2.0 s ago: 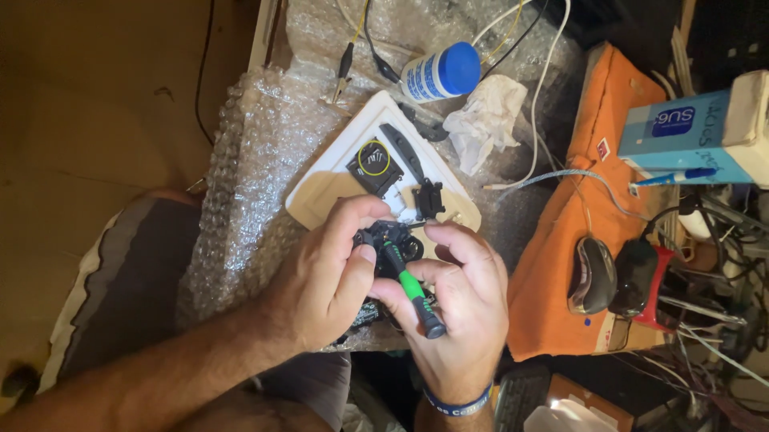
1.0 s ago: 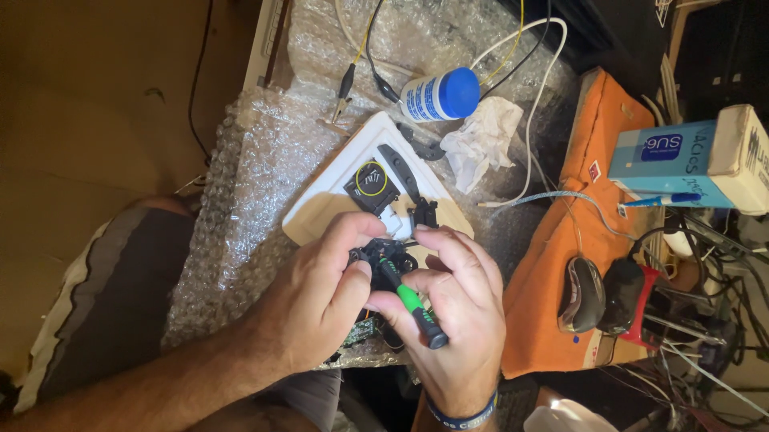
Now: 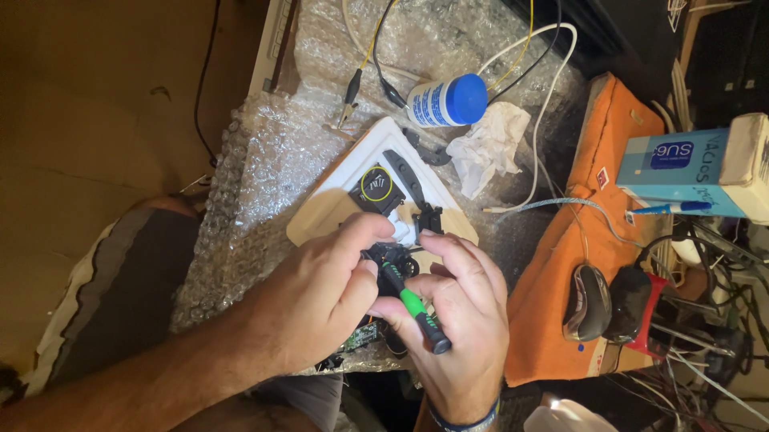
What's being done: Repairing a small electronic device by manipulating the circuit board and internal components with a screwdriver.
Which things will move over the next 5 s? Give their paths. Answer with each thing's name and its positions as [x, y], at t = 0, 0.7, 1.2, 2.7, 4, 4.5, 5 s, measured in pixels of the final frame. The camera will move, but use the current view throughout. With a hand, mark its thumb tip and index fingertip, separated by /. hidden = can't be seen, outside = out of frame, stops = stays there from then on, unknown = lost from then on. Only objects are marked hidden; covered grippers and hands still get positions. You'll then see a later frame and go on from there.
left hand: [366, 267]/[391, 240] [355, 264]/[382, 239] [349, 265]/[377, 243] [352, 272]/[377, 236] [347, 306]/[351, 252] [354, 298]/[361, 262] [352, 297]/[350, 271]
right hand: [375, 308]/[408, 288] [370, 308]/[407, 286] [367, 301]/[397, 286] [382, 324]/[429, 282] [415, 330]/[467, 286] [421, 336]/[471, 296] [434, 352]/[475, 312]

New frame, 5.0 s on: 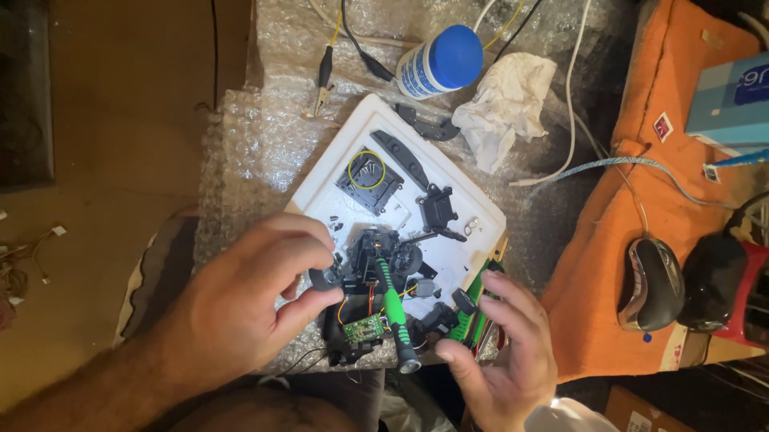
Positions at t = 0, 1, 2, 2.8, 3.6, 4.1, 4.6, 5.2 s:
small round black plastic part: [322, 280] hidden [357, 252] [330, 258] [338, 255] [339, 256] stops
left hand: [336, 291]/[328, 264] [334, 265]/[355, 260] [361, 279]/[349, 248] [321, 273]/[327, 256] [331, 270]/[345, 240] [334, 269]/[351, 242] [340, 265]/[356, 240] [350, 275]/[359, 228]
right hand: [440, 347]/[487, 300] [394, 234]/[377, 211] [367, 273]/[374, 259] [395, 234]/[386, 221] [404, 230]/[383, 218] [407, 231]/[385, 219] stops

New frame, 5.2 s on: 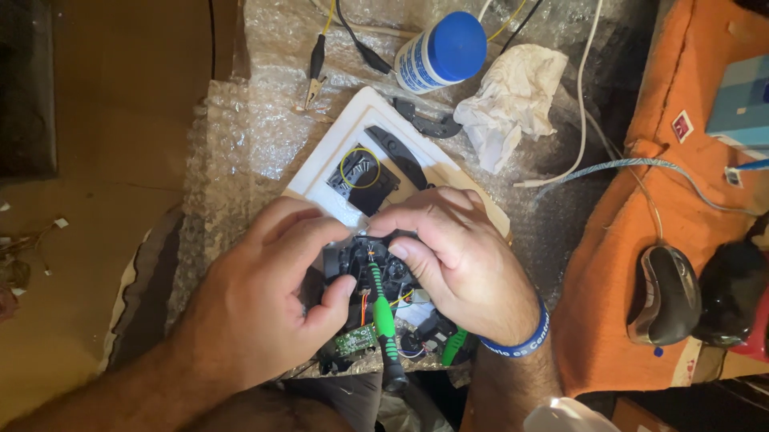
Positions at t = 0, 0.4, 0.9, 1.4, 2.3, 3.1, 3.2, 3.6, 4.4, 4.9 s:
green and black precision screwdriver: [383, 318] [383, 318] [383, 318] [383, 318] [380, 330] [384, 341] [391, 344] [411, 356] [523, 426] outside
left hand: [336, 284]/[345, 234] [326, 294]/[340, 231] [342, 306]/[346, 231] [343, 287]/[348, 236] [333, 298]/[334, 274] [337, 288]/[325, 281] [334, 285]/[327, 278] [347, 302]/[340, 248] [364, 388]/[373, 341] outside
right hand: [394, 245]/[375, 231] [388, 242]/[371, 229] [387, 243]/[371, 228] [399, 243]/[383, 226] [355, 325]/[374, 304] [364, 332]/[384, 323] [374, 339]/[390, 326] [392, 355]/[412, 336] outside/[525, 409] outside

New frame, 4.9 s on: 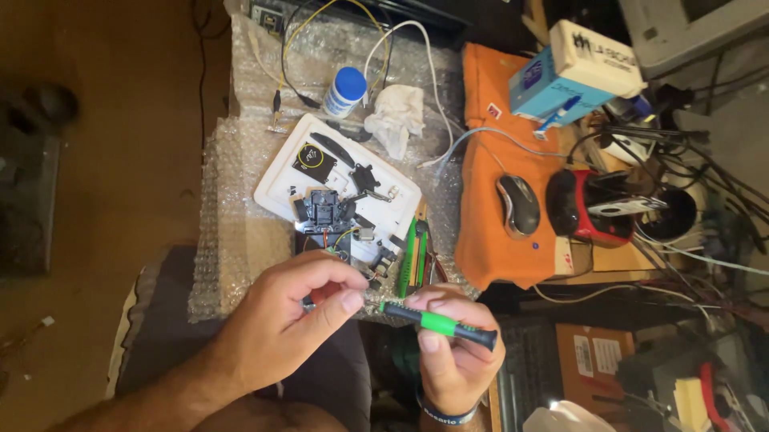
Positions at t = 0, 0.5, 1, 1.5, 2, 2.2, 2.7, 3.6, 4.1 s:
green and black precision screwdriver: [437, 324] [448, 406] outside outside outside outside outside outside outside
tiny metal spring: [369, 295] [378, 362] [381, 415] outside outside outside outside outside outside
left hand: [360, 296]/[366, 293] [364, 358]/[372, 358] [365, 385]/[355, 413] outside outside outside outside outside outside
right hand: [429, 332]/[434, 310] [436, 420]/[446, 390] outside outside outside outside outside [368, 408]/[357, 422] outside

